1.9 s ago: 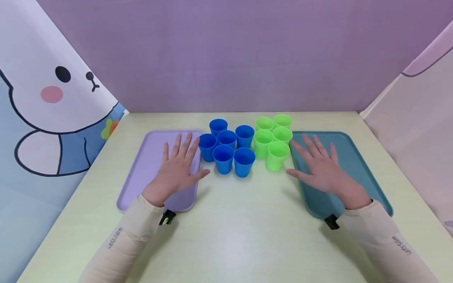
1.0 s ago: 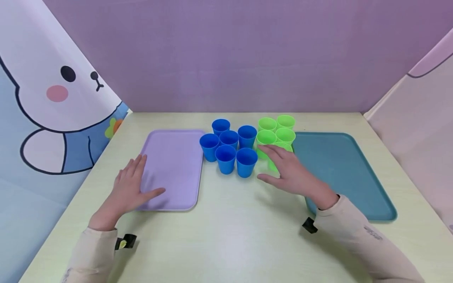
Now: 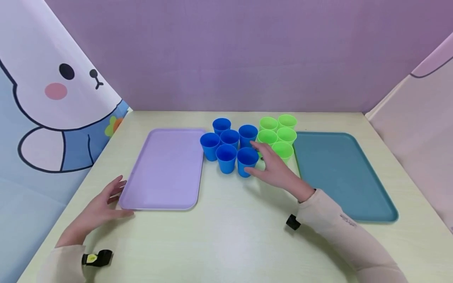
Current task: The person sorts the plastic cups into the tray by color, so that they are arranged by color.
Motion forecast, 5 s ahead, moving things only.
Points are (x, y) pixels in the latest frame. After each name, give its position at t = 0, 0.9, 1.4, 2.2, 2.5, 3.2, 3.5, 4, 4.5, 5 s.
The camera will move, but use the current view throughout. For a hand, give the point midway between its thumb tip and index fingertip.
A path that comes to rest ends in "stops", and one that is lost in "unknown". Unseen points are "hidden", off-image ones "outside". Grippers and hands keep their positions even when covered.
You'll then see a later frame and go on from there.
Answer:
blue plastic cup: (247, 161) (248, 161) (251, 157) (229, 155) (218, 156) (190, 158) (180, 158) (166, 158) (156, 155) (153, 156)
right hand: (247, 155) (246, 152) (250, 148) (226, 144) (214, 145) (185, 147) (174, 149) (160, 149) (152, 146) (149, 147)

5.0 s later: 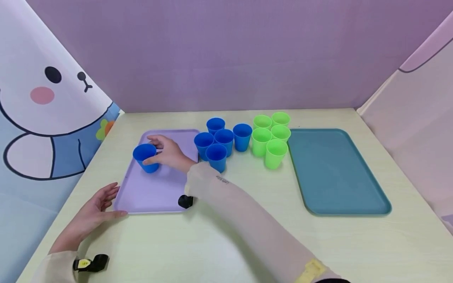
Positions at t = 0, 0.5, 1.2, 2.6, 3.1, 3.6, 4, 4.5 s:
right hand: (143, 149) (140, 150) (140, 146) (182, 139) (209, 141) (223, 149) (221, 154) (217, 155)

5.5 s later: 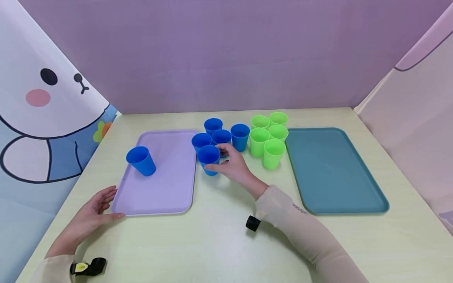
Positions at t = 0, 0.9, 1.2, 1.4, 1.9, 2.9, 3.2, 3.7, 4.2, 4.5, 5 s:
blue plastic cup: (209, 160) (182, 159) (172, 160) (167, 163) (163, 165) stops
right hand: (209, 156) (181, 156) (171, 157) (166, 159) (161, 160) (157, 160) (156, 159) (158, 157) (160, 157) (160, 155) (162, 150)

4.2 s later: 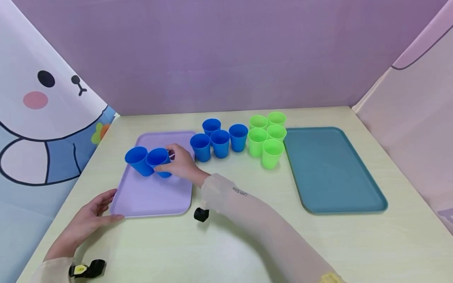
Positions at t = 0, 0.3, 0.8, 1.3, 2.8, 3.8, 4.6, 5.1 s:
blue plastic cup: (201, 147) (201, 147) (201, 147) (201, 147) (201, 147) (199, 146) (187, 148) (183, 156)
right hand: (158, 158) (158, 156) (160, 151) (169, 144) (198, 139) (195, 139) (186, 142) (181, 150)

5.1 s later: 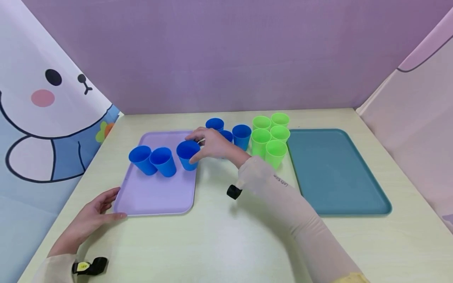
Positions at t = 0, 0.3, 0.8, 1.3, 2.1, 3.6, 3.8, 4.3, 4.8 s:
blue plastic cup: (188, 155) (186, 159) (184, 164) stops
right hand: (185, 150) (182, 154) (180, 158) (179, 158) (178, 157) (200, 138) (207, 134) (219, 132) (221, 134)

